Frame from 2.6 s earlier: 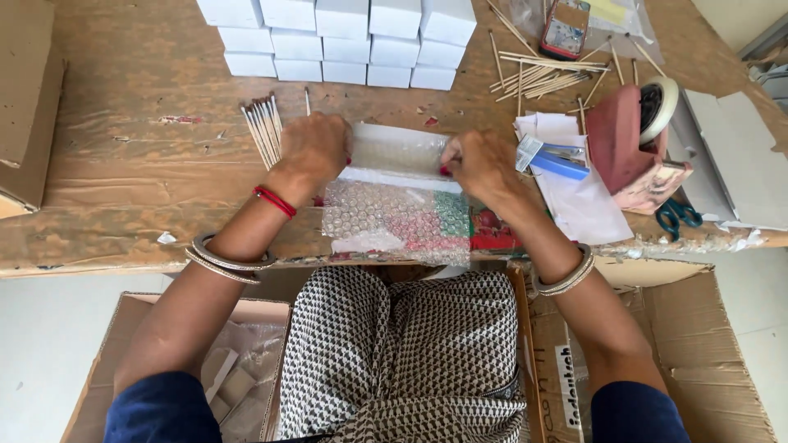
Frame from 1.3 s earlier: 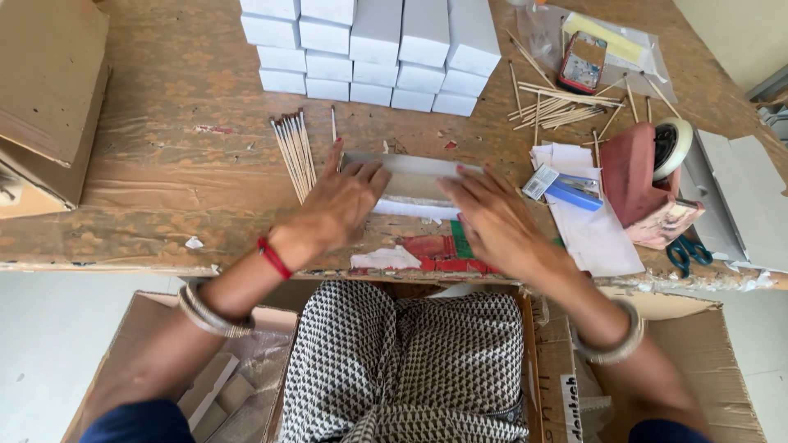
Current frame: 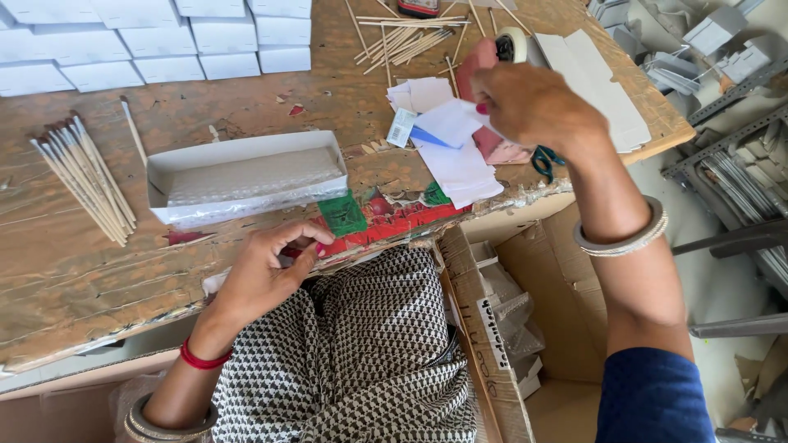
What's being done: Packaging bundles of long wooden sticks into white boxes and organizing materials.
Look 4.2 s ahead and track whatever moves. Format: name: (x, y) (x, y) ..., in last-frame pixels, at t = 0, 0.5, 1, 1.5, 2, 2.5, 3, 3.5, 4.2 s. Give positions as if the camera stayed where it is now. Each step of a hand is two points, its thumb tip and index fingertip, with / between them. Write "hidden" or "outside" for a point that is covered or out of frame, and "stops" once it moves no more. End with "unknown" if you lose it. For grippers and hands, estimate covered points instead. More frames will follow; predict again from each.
white paper slip: (448, 123) (242, 159) (270, 163) (303, 165) (307, 158) (293, 148) stops
small blue staple box: (401, 127) (401, 127) (401, 127) (408, 131) (340, 104) (291, 144) stops
left hand: (313, 251)/(328, 240) (300, 271)/(310, 262) (244, 183)/(250, 166) (244, 185)/(261, 168) (248, 184)/(262, 162) (210, 165)/(211, 154) outside outside outside
right hand: (491, 106)/(486, 104) (295, 152)/(270, 160) (282, 174)/(265, 171) (405, 110)/(390, 97) (341, 101)/(319, 90) (319, 212)/(313, 208) (363, 208)/(358, 204) (163, 271)/(137, 257) outside

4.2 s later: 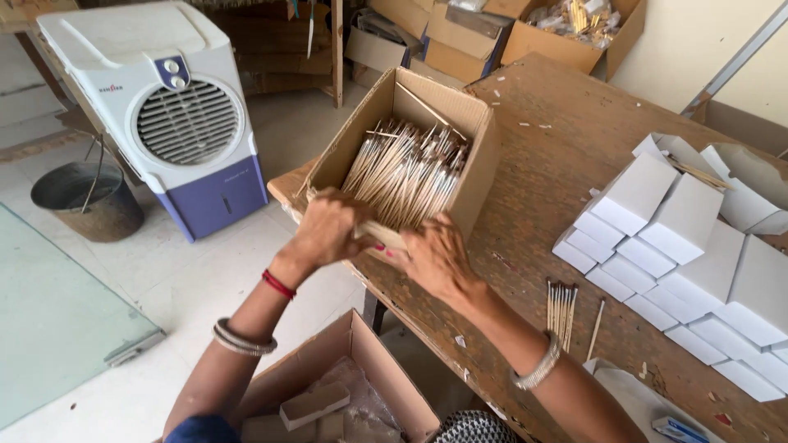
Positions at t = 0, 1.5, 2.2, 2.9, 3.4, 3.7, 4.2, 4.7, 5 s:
brown cardboard brush carton: (404, 166) (412, 182) (440, 196) stops
large bundle of wooden brushes: (406, 172) (406, 172) (439, 204) (436, 192) (428, 182) (428, 186) (430, 174) (444, 166) (444, 159)
left hand: (374, 246)/(374, 224) (410, 110)/(413, 101) (414, 202)/(407, 199) (422, 221)/(376, 176) (406, 194)/(383, 187) (411, 195)/(389, 196) (420, 180)/(410, 189) (422, 162)/(411, 169) (426, 154)/(399, 151)
right hand: (397, 255)/(415, 248) (395, 271)/(412, 275) (401, 259)/(419, 257) (399, 258)/(421, 261) (413, 190)/(425, 209) (407, 219)/(418, 220) (379, 198)/(403, 181) (401, 184)/(461, 163) (412, 174)/(442, 169)

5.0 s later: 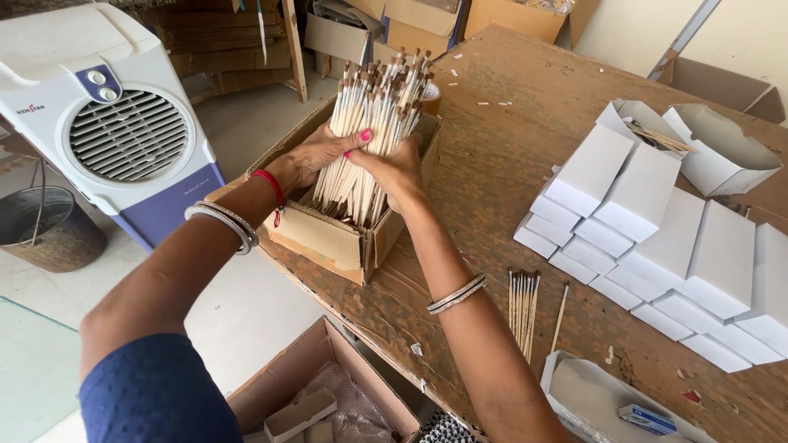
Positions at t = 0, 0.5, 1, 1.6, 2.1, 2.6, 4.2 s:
large bundle of wooden brushes: (367, 141) (394, 117) (458, 323) (464, 323) (455, 295) (431, 269) (462, 290)
handful of wooden brushes: hidden hidden hidden hidden hidden (496, 296) outside
left hand: (363, 137)/(346, 136) (399, 129)/(379, 77) (448, 341)/(426, 272) (448, 377)/(451, 302) (461, 285)/(428, 272) (428, 270)/(396, 243) (470, 318)/(475, 299)
right hand: (348, 160)/(385, 152) (380, 142)/(455, 111) (443, 354)/(495, 297) (432, 368)/(451, 330) (448, 305)/(480, 301) (470, 306)/(476, 302) outside

